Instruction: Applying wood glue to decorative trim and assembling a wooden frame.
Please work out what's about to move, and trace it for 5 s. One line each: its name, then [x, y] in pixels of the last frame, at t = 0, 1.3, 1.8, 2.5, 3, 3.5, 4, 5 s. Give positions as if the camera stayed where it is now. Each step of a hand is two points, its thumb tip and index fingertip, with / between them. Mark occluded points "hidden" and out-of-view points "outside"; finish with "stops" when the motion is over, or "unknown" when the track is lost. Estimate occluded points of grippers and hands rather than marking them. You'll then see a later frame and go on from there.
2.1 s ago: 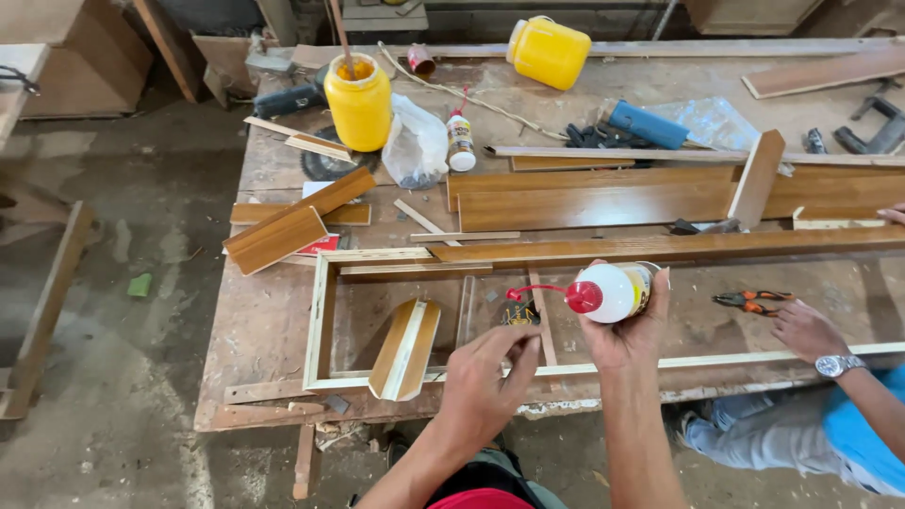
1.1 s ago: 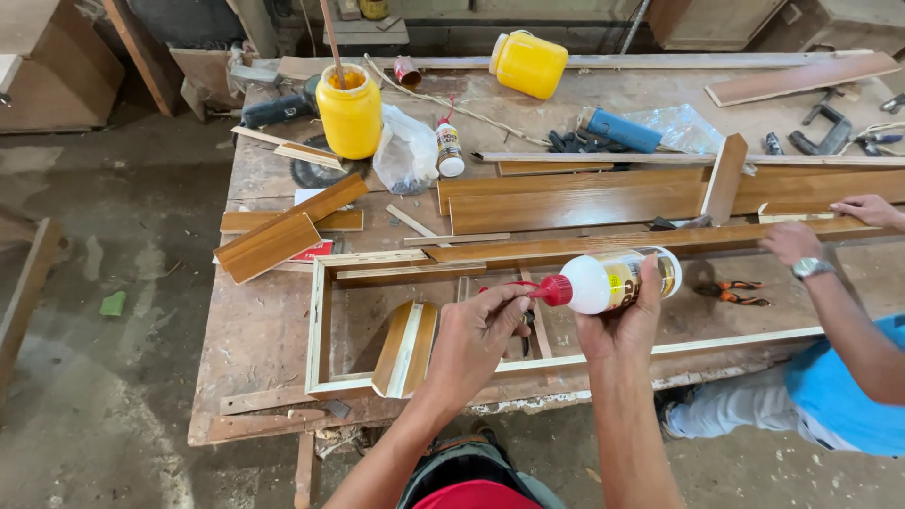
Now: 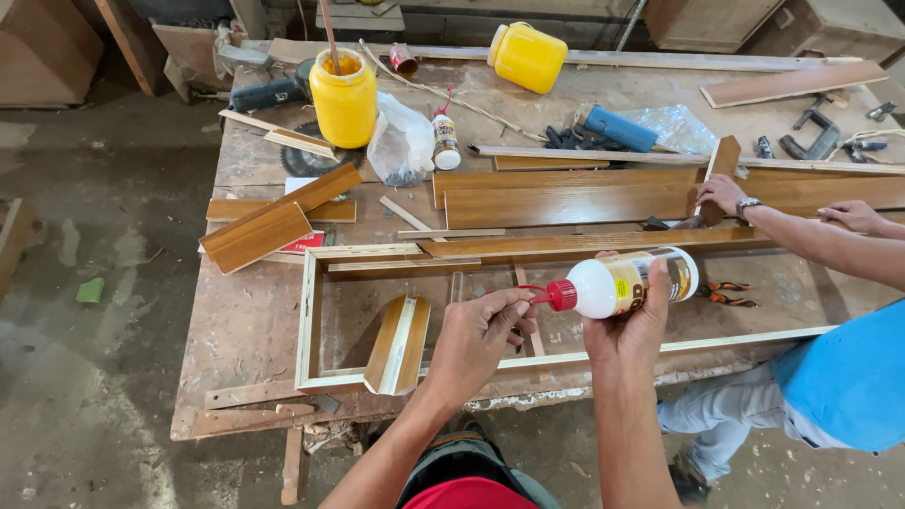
large wood glue bottle with red nozzle: [626, 283] [639, 287] [649, 286] [669, 291] [680, 299] [703, 312] [693, 309] [684, 299]
left hand: [521, 305]/[534, 295] [524, 300]/[533, 294] [526, 299]/[534, 293] [536, 291]/[541, 282] [553, 298]/[555, 294] [564, 291]/[566, 283] [566, 298]/[564, 284] [553, 305]/[557, 304]
right hand: [663, 261]/[643, 251] [678, 270]/[653, 259] [681, 270]/[659, 257] [706, 284]/[686, 264] [716, 287]/[700, 275] [732, 303]/[727, 286] [731, 298]/[716, 284] [726, 287]/[707, 274]

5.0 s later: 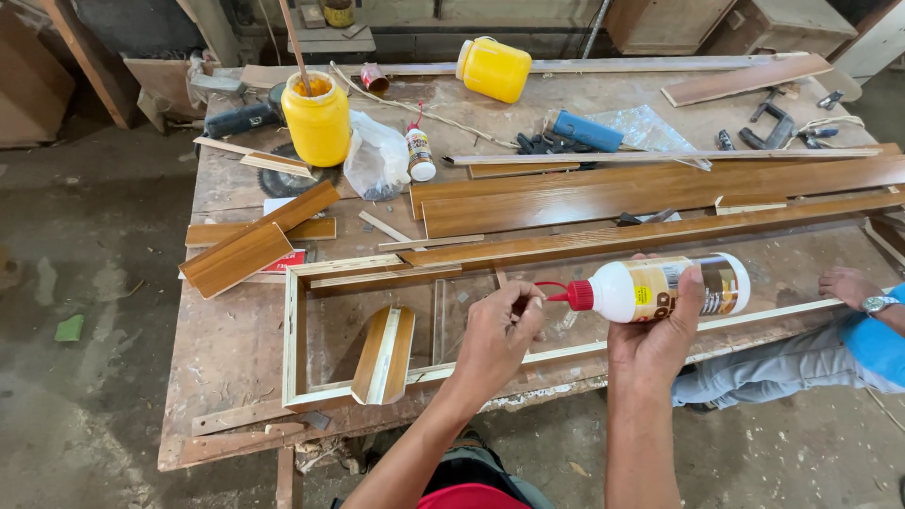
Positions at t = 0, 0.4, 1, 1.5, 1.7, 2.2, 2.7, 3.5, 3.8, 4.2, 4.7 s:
large wood glue bottle with red nozzle: [662, 288] [657, 282] [670, 285] [668, 283] [669, 283] [669, 290] [684, 297] [689, 290] [688, 285] [692, 285] [699, 290]
left hand: [537, 304]/[541, 303] [518, 305]/[529, 313] [554, 315]/[550, 299] [549, 308]/[548, 295] [546, 306]/[547, 295] [541, 305]/[536, 299] [504, 280]/[497, 280] [557, 309]/[554, 289] [560, 306]/[558, 294] [557, 304]/[557, 293] [565, 299]/[563, 288]
right hand: [699, 273]/[681, 263] [688, 266]/[670, 253] [706, 267]/[689, 256] [705, 266]/[686, 254] [703, 267]/[682, 254] [697, 276]/[686, 262] [709, 276]/[692, 268] [733, 269]/[719, 258] [729, 266]/[713, 256] [733, 272]/[711, 257] [739, 280]/[718, 265]

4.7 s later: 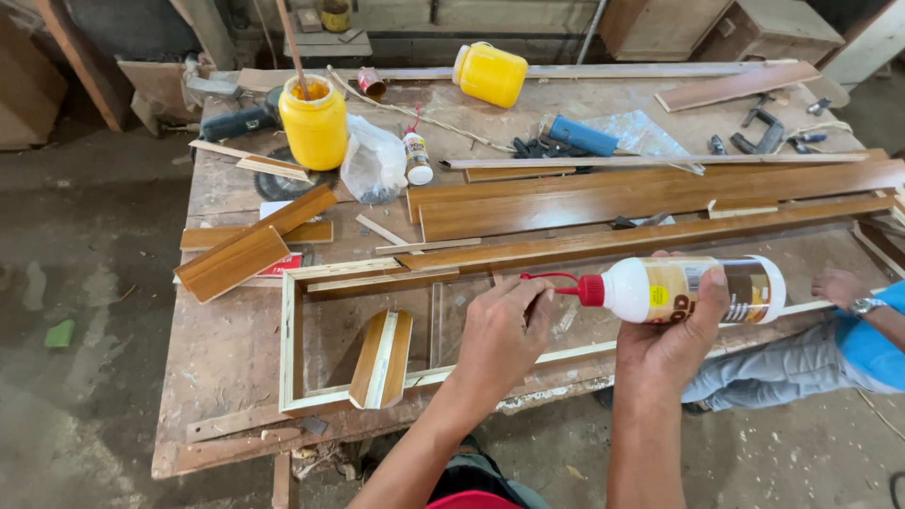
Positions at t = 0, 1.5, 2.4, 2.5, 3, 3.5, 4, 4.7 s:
large wood glue bottle with red nozzle: [684, 290] [697, 318] [638, 266] [624, 234] [600, 193] [570, 205] [557, 203] [550, 203]
short mitered wood trim with pale center strip: [380, 359] [380, 359] [380, 343] [405, 342] [418, 352] [414, 350] stops
left hand: [552, 300]/[551, 289] [408, 369]/[398, 359] [367, 321]/[379, 319] [384, 322]/[392, 306] [408, 323]/[421, 311] [435, 383]/[402, 308] [432, 384]/[407, 318] [428, 386]/[406, 312]
right hand: [721, 279]/[702, 265] [736, 307]/[710, 294] [628, 258]/[667, 232] [603, 235]/[647, 205] [585, 203]/[607, 151] [562, 204]/[573, 158] [544, 198]/[556, 164] [539, 198]/[558, 157]

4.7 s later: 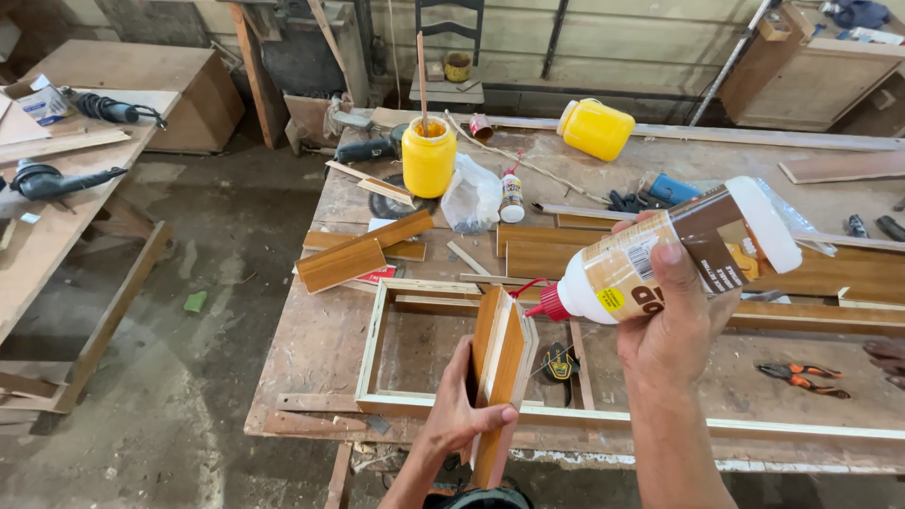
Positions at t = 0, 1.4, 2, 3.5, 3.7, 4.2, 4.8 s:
large wood glue bottle with red nozzle: [672, 256] [664, 266] [667, 262] [641, 275] [640, 275] [630, 275] [633, 272]
short mitered wood trim with pale center strip: [501, 379] [496, 378] [496, 381] [487, 401] [487, 399] [488, 405] [487, 409]
left hand: [514, 411]/[498, 338] [510, 404]/[491, 342] [509, 408]/[492, 344] [470, 398]/[513, 373] [474, 402]/[515, 375] [473, 403]/[514, 373] [468, 407]/[515, 375]
right hand: [662, 249]/[684, 212] [656, 262]/[676, 222] [657, 256]/[679, 218] [636, 272]/[650, 231] [633, 272]/[652, 235] [625, 273]/[640, 237] [633, 264]/[654, 230]

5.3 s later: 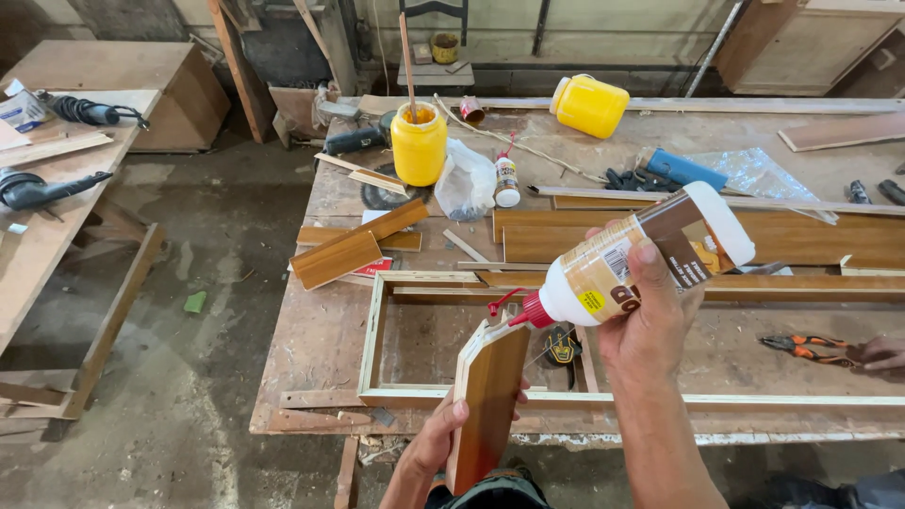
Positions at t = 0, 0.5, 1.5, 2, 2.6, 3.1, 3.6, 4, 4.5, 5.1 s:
large wood glue bottle with red nozzle: [639, 260] [642, 259] [654, 267] [645, 270] [648, 271] [649, 270] [713, 290] [684, 312] [649, 297] [642, 292]
short mitered wood trim with pale center strip: [486, 400] [481, 402] [456, 352] [459, 353] [459, 350] [458, 348] [423, 317] [450, 300] [465, 309] [471, 308]
left hand: [464, 401]/[509, 362] [459, 404]/[501, 360] [466, 391]/[465, 318] [469, 393]/[470, 319] [470, 387]/[466, 315] [470, 386]/[467, 314] [465, 326]/[411, 268] [434, 278]/[438, 270] [450, 279]/[464, 285] [458, 277]/[466, 281]
right hand: [639, 251]/[657, 212] [638, 255]/[655, 214] [652, 275]/[657, 219] [645, 268]/[648, 219] [646, 269]/[649, 228] [649, 271]/[650, 221] [743, 288]/[726, 258] [674, 310]/[713, 277] [644, 298]/[673, 251] [642, 291]/[654, 250]

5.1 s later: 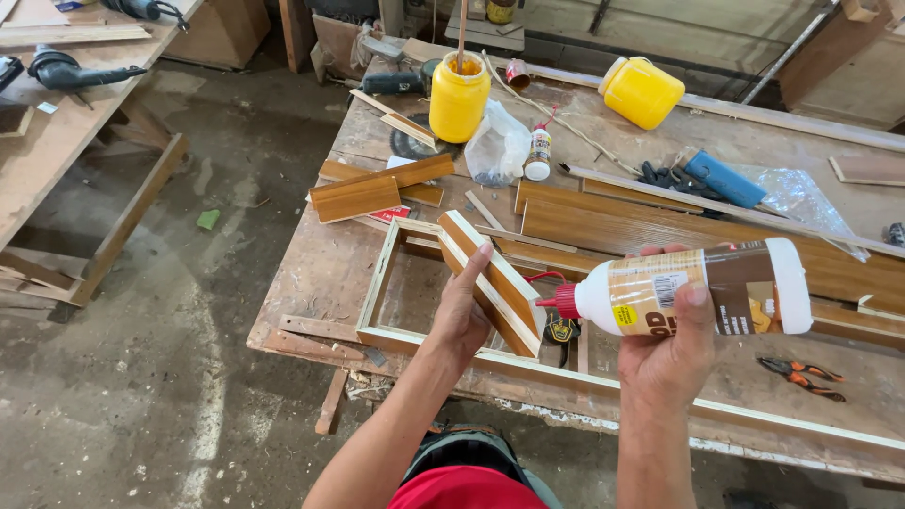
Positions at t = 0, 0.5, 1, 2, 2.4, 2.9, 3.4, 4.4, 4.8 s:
large wood glue bottle with red nozzle: [684, 293] [686, 294] [688, 297] [677, 290] [672, 289] [657, 279] [651, 280] [637, 288] [697, 302]
short mitered wood trim with pale center strip: [492, 283] [492, 285] [493, 284] [493, 290] [497, 293] [493, 291] [486, 291] [475, 285] [450, 276]
left hand: [485, 250]/[490, 255] [488, 251]/[493, 257] [485, 249]/[496, 257] [467, 251]/[508, 283] [476, 254]/[512, 286] [468, 252]/[515, 288] [461, 250]/[503, 282] [450, 246]/[488, 266] [422, 240]/[455, 260]
right hand: [689, 292]/[704, 250] [687, 293]/[717, 248] [688, 299]/[721, 250] [694, 297]/[703, 250] [689, 290]/[693, 249] [674, 285]/[685, 232] [664, 287]/[646, 247] [641, 298]/[661, 244] [730, 301]/[702, 272]

